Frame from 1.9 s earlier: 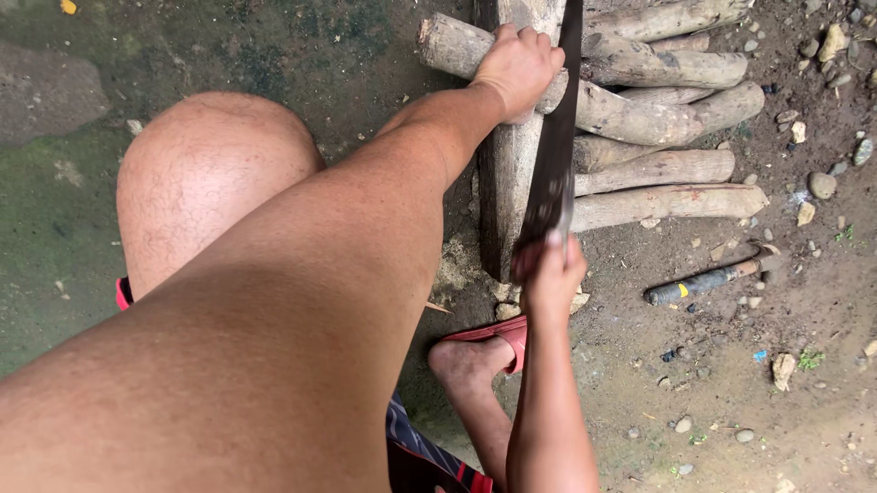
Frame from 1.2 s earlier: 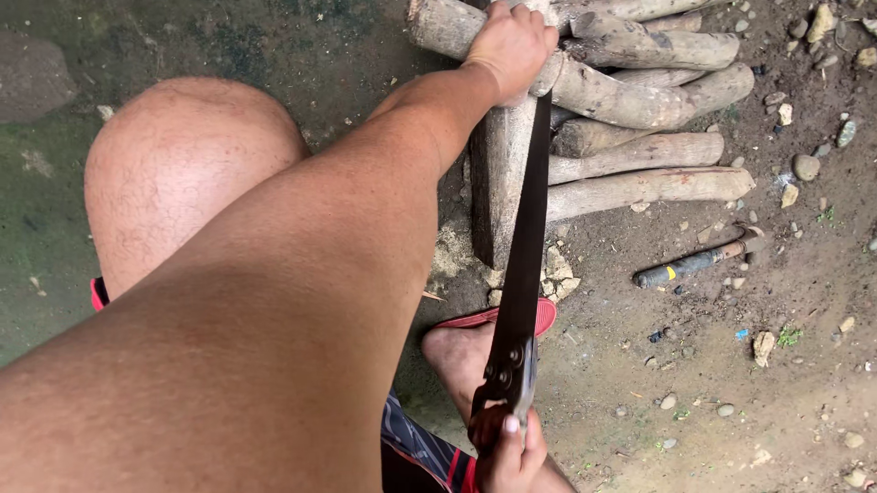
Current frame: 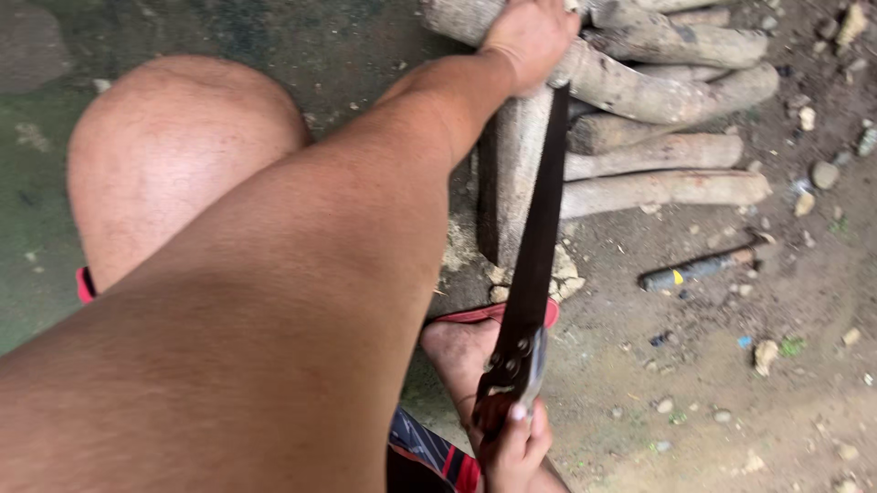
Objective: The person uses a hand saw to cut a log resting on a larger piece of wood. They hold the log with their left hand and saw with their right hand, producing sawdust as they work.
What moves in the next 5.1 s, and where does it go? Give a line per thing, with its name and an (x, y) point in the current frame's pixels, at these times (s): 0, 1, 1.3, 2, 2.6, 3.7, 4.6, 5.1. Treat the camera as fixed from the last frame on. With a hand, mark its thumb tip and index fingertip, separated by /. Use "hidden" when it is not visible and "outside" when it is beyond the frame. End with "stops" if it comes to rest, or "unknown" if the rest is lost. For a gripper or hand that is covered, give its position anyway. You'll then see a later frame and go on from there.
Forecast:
hand saw: (532, 281) (543, 160) (515, 280) (575, 116) (503, 252) (564, 131) (583, 85) (508, 266)
curved gray log: (500, 30) (464, 28) (481, 13) (497, 35) (499, 27) (501, 28) (497, 29) (494, 25)
left hand: (538, 57)/(555, 24) (504, 62)/(517, 23) (524, 52)/(538, 11) (525, 76)/(545, 37) (535, 66)/(551, 33) (527, 72)/(546, 34) stops
right hand: (521, 406)/(504, 410) (517, 274)/(511, 284) (503, 399)/(496, 392) (535, 215)/(525, 225) (471, 386)/(466, 385) (520, 230)/(511, 236) (530, 189)/(520, 196) (479, 393)/(474, 391)

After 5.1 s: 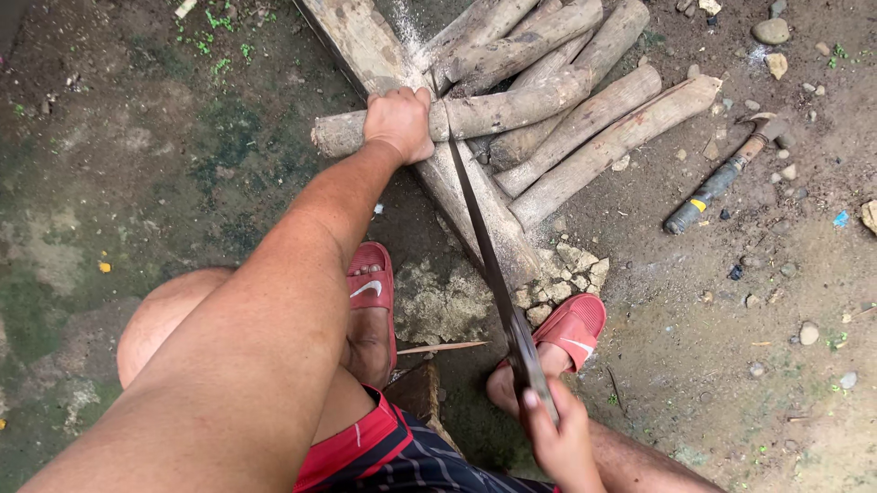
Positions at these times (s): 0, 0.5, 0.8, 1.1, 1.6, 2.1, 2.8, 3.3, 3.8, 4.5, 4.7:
hand saw: (493, 274) (458, 153) (452, 121) (487, 252) (461, 158) (458, 151) (460, 160) (487, 234) (479, 194) (474, 180) (519, 279)
curved gray log: (380, 127) (380, 126) (382, 125) (385, 124) (382, 126) (383, 130) (383, 130) (388, 132) (393, 133) (394, 126) (402, 128)
left hand: (416, 138)/(414, 108) (416, 137)/(414, 106) (420, 139)/(417, 105) (418, 135)/(416, 106) (419, 138)/(418, 108) (424, 143)/(420, 111) (420, 142)/(417, 110) (425, 143)/(414, 111) (423, 143)/(417, 111) (433, 149)/(419, 111) (432, 144)/(424, 110)
right hand: (529, 394)/(528, 396) (483, 247)/(487, 262) (470, 209)/(471, 221) (520, 370)/(519, 375) (488, 255)/(487, 266) (485, 240)/(484, 254) (490, 244)/(487, 257) (525, 339)/(521, 338) (519, 292)/(516, 305) (510, 276)/(507, 288) (563, 411)/(554, 419)

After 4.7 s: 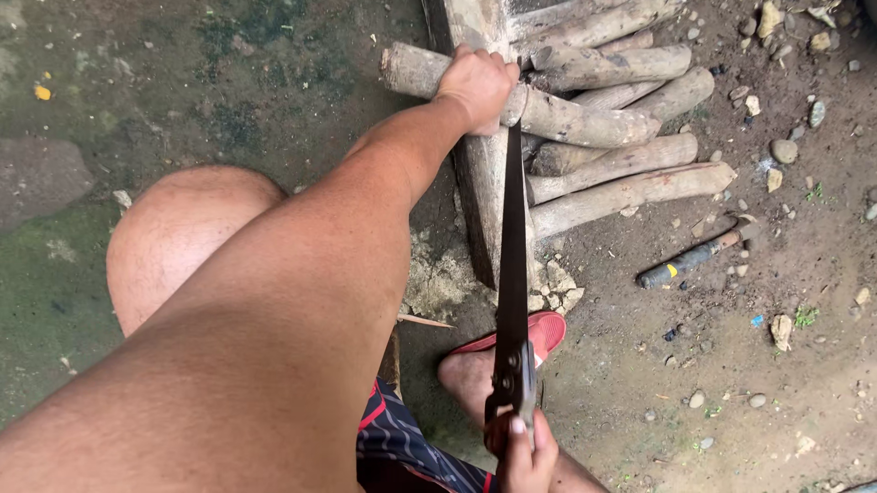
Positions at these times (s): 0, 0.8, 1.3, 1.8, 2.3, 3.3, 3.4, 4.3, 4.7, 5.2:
hand saw: (513, 281) (523, 111) (506, 249) (524, 90) (506, 262) (505, 274) (508, 269) (515, 163) (509, 252) (523, 123)
right hand: (514, 413)/(502, 417) (513, 214)/(503, 225) (503, 371)/(491, 374) (513, 184)/(503, 196) (507, 385)/(497, 392) (502, 401)/(493, 397) (507, 404)/(497, 403) (510, 265)/(503, 276) (513, 373)/(502, 377) (521, 221)/(513, 234)

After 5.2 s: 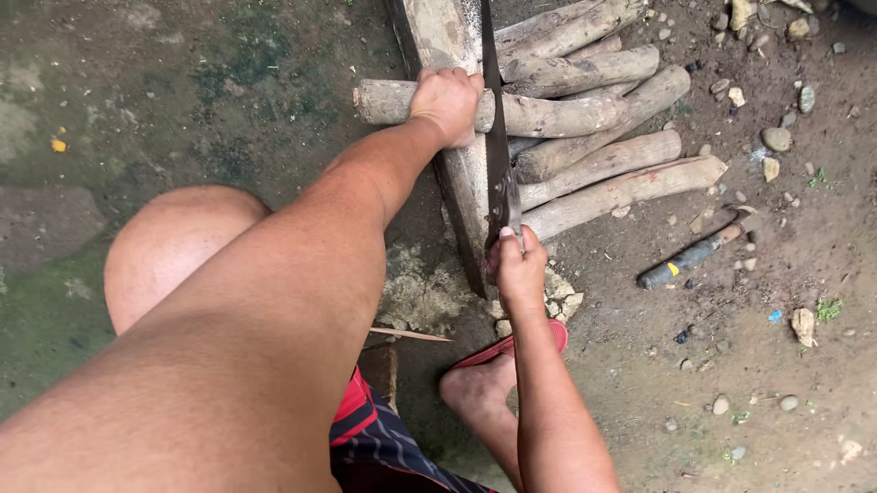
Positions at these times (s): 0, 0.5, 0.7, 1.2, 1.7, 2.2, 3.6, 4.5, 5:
hand saw: (496, 137) (507, 284) (498, 242) (490, 172) (495, 254) (496, 136) (488, 202) (529, 263) (643, 218)
right hand: (503, 229)/(497, 242) (525, 418)/(514, 422) (512, 361)/(507, 350) (496, 270)/(491, 286) (507, 371)/(499, 374) (500, 235)/(494, 245) (494, 311)/(488, 317) (562, 392)/(556, 392) (738, 410)/(723, 402)

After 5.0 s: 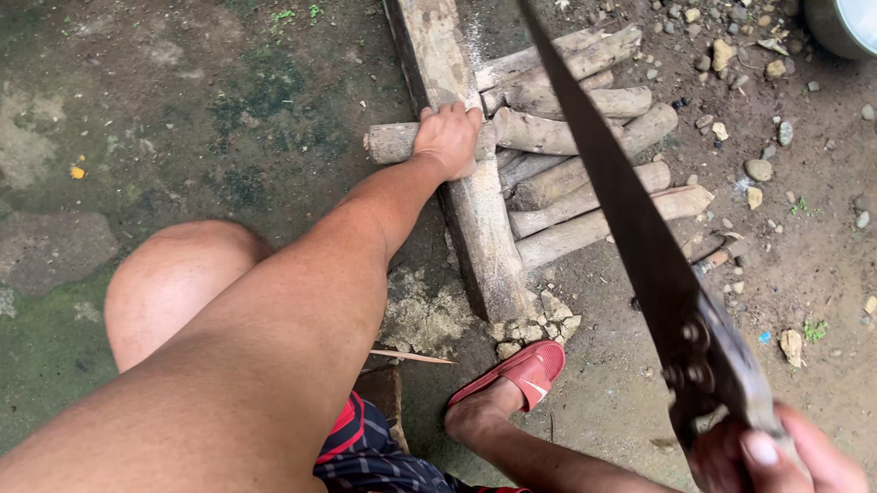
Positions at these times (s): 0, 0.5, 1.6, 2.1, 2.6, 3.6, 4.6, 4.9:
hand saw: (644, 246) (571, 242) (682, 244) (707, 258) (734, 257) (724, 237) (786, 266) (801, 276)
curved gray log: (429, 141) (421, 137) (528, 151) (560, 190) (579, 96) (528, 42) hidden hidden
short curved gray log piece: (545, 134) (545, 134) (545, 134) (545, 134) (545, 134) (545, 134) (606, 81) (616, 86)
left hand: (463, 154)/(466, 125) (456, 159)/(461, 124) (513, 163)/(532, 123) (524, 193)/(544, 136) (530, 119)/(532, 74) (518, 76)/(493, 36) (520, 81)/(536, 43) (529, 191)/(534, 183)
right hand: (751, 435)/(736, 428) (631, 340)/(626, 358) (729, 343)/(717, 365) (739, 350)/(725, 373) (769, 377)/(748, 397) (764, 363)/(738, 384) (812, 378)/(783, 399) (815, 381)/(791, 401)

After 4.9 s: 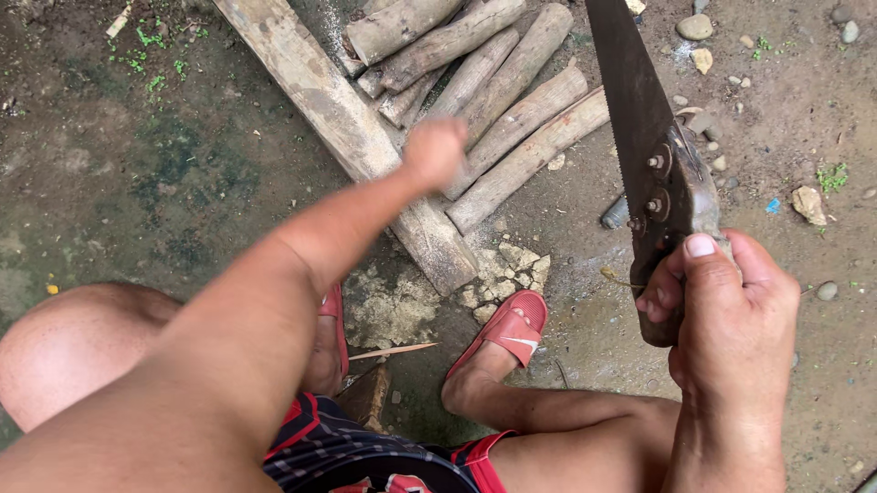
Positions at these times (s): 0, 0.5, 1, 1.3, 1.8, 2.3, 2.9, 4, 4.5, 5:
hand saw: (644, 130) (679, 133) (652, 126) (638, 123) (582, 104) (480, 134) (427, 155) (410, 208) (421, 204) (444, 216)
long pale log with reddish marks: (544, 147) (580, 138) (563, 144) (539, 139) (407, 105) (384, 107) (388, 122) (375, 119) (374, 117) (382, 121)
left hand: (451, 148)/(454, 139) (494, 219)/(480, 190) (504, 222)/(489, 216) (482, 196)/(476, 189) (335, 152)/(325, 125) (341, 140)/(337, 104) (376, 151)/(369, 119) (368, 149)/(362, 115) (383, 113)/(360, 112) (388, 111)/(369, 120)
right hand: (697, 239)/(680, 270) (735, 257)/(708, 287) (709, 245)/(686, 275) (699, 238)/(676, 268) (646, 222)/(635, 251) (551, 240)/(555, 261) (501, 255)/(513, 274) (475, 303)/(485, 324) (487, 299)/(496, 317) (507, 317)/(512, 329)

